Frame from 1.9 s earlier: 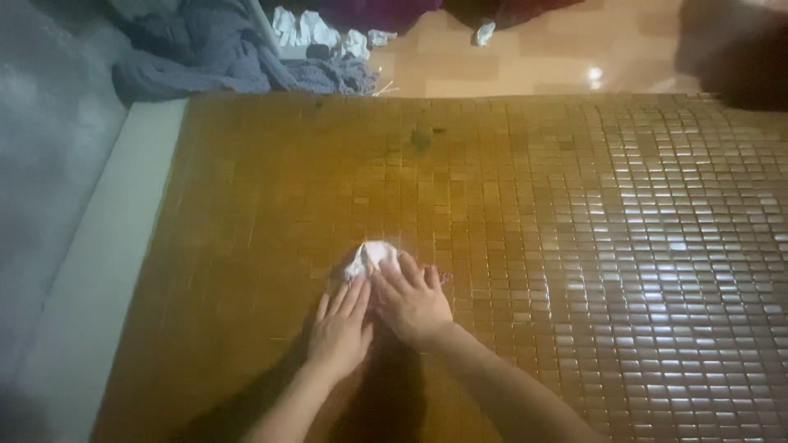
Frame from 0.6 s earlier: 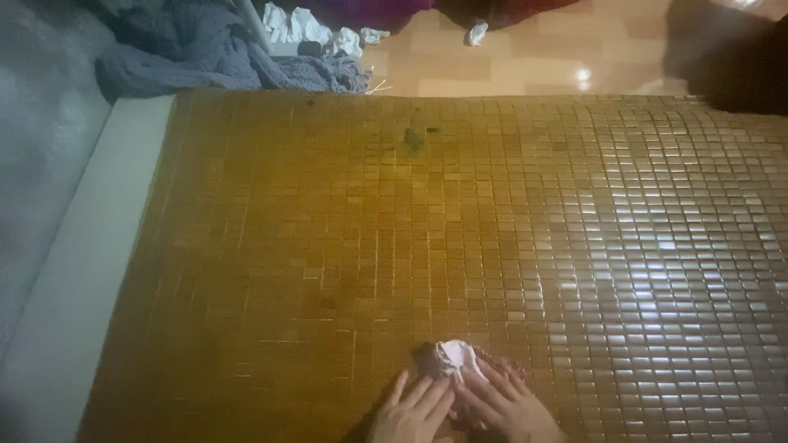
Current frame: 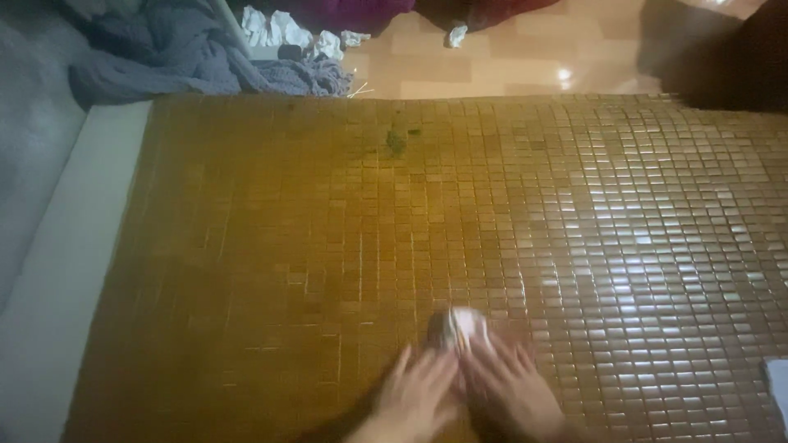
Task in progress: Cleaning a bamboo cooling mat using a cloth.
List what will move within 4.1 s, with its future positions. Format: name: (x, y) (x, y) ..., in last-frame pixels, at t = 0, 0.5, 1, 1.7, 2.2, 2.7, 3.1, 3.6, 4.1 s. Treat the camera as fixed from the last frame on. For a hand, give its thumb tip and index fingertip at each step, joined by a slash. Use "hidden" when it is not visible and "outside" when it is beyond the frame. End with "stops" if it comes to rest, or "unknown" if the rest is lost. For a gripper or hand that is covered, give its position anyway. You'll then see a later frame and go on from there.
pink and white patterned cloth: (465, 337) (485, 279) (477, 242) (487, 258) (659, 241) (685, 268) (515, 183) (614, 243) (599, 252)
left hand: (456, 404)/(453, 357) (479, 347)/(471, 302) (467, 303)/(464, 267) (474, 334)/(464, 295) (630, 301)/(625, 267) (629, 314)/(642, 281) (492, 243)/(500, 201) (571, 272)/(589, 245) (556, 271)/(572, 252)
right hand: (472, 402)/(467, 350) (486, 325)/(486, 283) (476, 290)/(477, 252) (493, 290)/(497, 257) (647, 267)/(661, 241) (657, 289)/(690, 263) (509, 214)/(524, 180) (586, 276)/(617, 245) (574, 306)/(599, 265)

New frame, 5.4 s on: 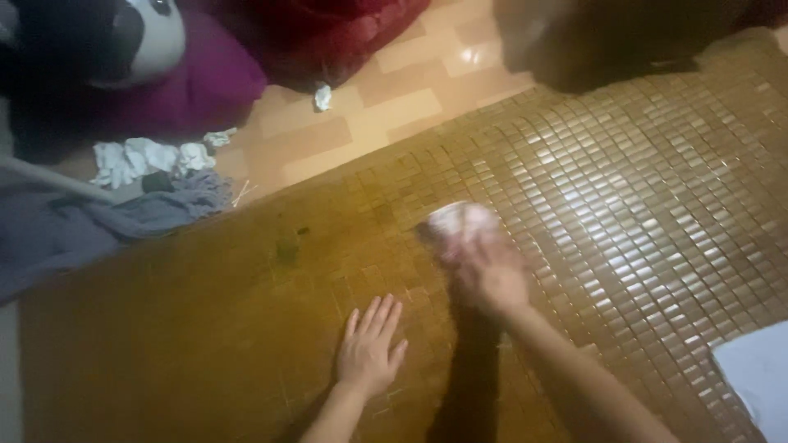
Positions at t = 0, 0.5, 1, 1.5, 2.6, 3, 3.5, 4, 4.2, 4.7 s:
pink and white patterned cloth: (464, 230) (418, 258) (398, 279) (476, 292) (516, 250) (464, 249) (422, 307) (454, 272) (405, 289) (402, 265)
left hand: (405, 341)/(396, 300) (406, 340)/(395, 301) (404, 344)/(391, 310) (405, 341)/(395, 301) (404, 340)/(396, 302) (404, 340)/(394, 301) (403, 340)/(392, 321) (402, 340)/(393, 303) (400, 342)/(391, 314) (404, 341)/(394, 302)
right hand: (462, 275)/(461, 244) (444, 304)/(429, 267) (424, 319)/(410, 280) (486, 342)/(487, 298) (500, 300)/(509, 260) (471, 300)/(471, 257) (443, 354)/(437, 306) (463, 322)/(462, 279) (421, 334)/(412, 297) (417, 311)/(409, 270)

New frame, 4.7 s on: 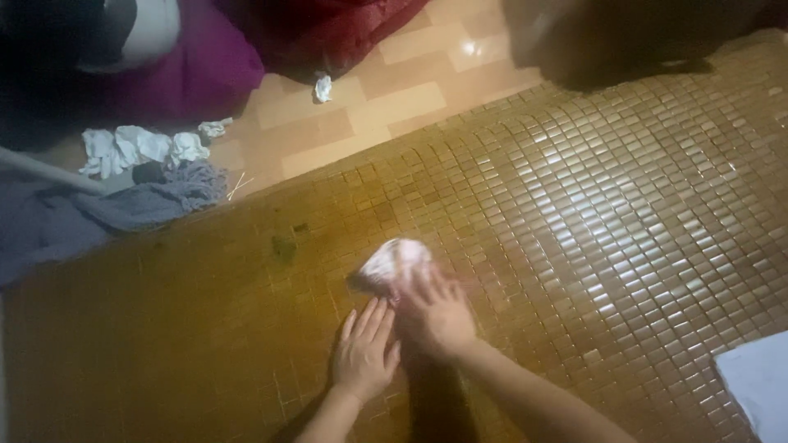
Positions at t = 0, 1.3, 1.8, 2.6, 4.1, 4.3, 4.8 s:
pink and white patterned cloth: (398, 268) (467, 345) (508, 283) (461, 293) (412, 261) (481, 231) (442, 295)
left hand: (397, 346)/(389, 306) (401, 343)/(393, 303) (400, 343)/(391, 303) (400, 344)/(392, 307) (401, 344)/(392, 306) (402, 344)/(393, 303) (399, 351)/(389, 336)
right hand: (412, 315)/(404, 273) (485, 396)/(472, 344) (506, 335)/(516, 296) (477, 344)/(479, 297) (441, 298)/(421, 264) (472, 280)/(478, 241) (474, 273)/(468, 266)

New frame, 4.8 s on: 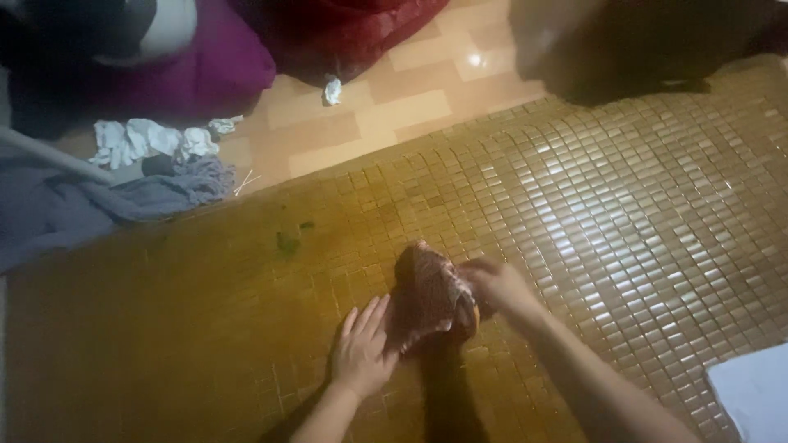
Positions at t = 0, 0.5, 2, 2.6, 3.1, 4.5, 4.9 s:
pink and white patterned cloth: (437, 295) (424, 270) (401, 294) (358, 256) (274, 254) (308, 310) (341, 322)
left hand: (394, 350)/(385, 336) (395, 341)/(387, 303) (396, 317)/(403, 306) (373, 266)/(342, 250) (311, 273)/(284, 241) (319, 352)/(310, 300) (352, 364)/(340, 312)
right hand: (468, 274)/(463, 267) (434, 305)/(421, 267) (426, 293)/(434, 261) (426, 305)/(433, 269) (431, 302)/(437, 264) (427, 304)/(430, 267) (428, 303)/(431, 266)

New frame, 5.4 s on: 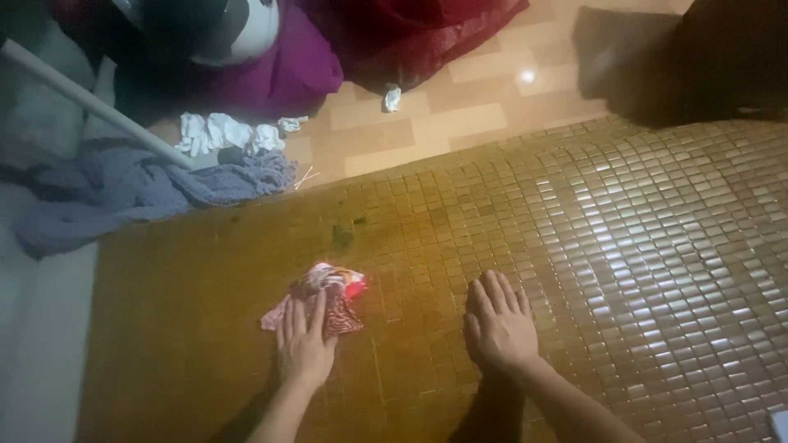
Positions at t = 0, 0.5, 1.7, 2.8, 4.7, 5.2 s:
pink and white patterned cloth: (319, 299) (432, 336) (439, 316) (336, 260) (479, 291) (473, 287)
left hand: (343, 333)/(328, 291) (404, 370)/(429, 331) (434, 354)/(439, 308) (370, 285)/(346, 254) unknown

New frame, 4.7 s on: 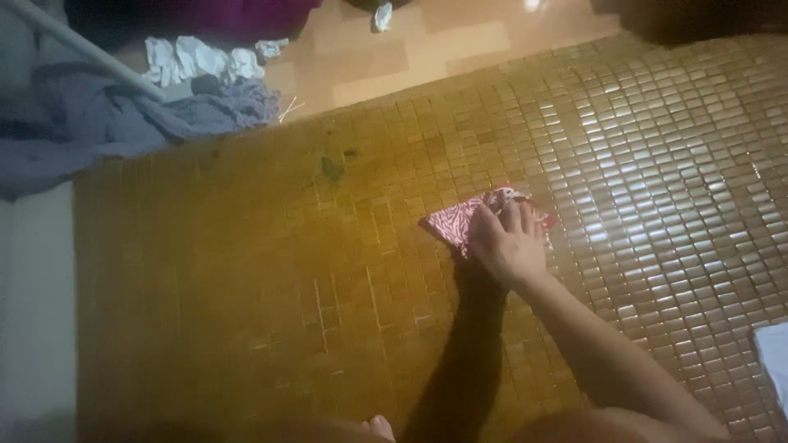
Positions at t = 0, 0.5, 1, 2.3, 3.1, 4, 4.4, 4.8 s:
pink and white patterned cloth: (486, 219) (480, 215) (481, 218) (486, 222) (485, 220) (482, 215) (477, 194) (439, 220)
right hand: (473, 242)/(482, 202) (471, 244)/(475, 200) (470, 245)/(477, 203) (475, 247)/(480, 205) (477, 245)/(483, 205) (474, 241)/(479, 200) (465, 216)/(472, 180) (435, 246)/(438, 205)

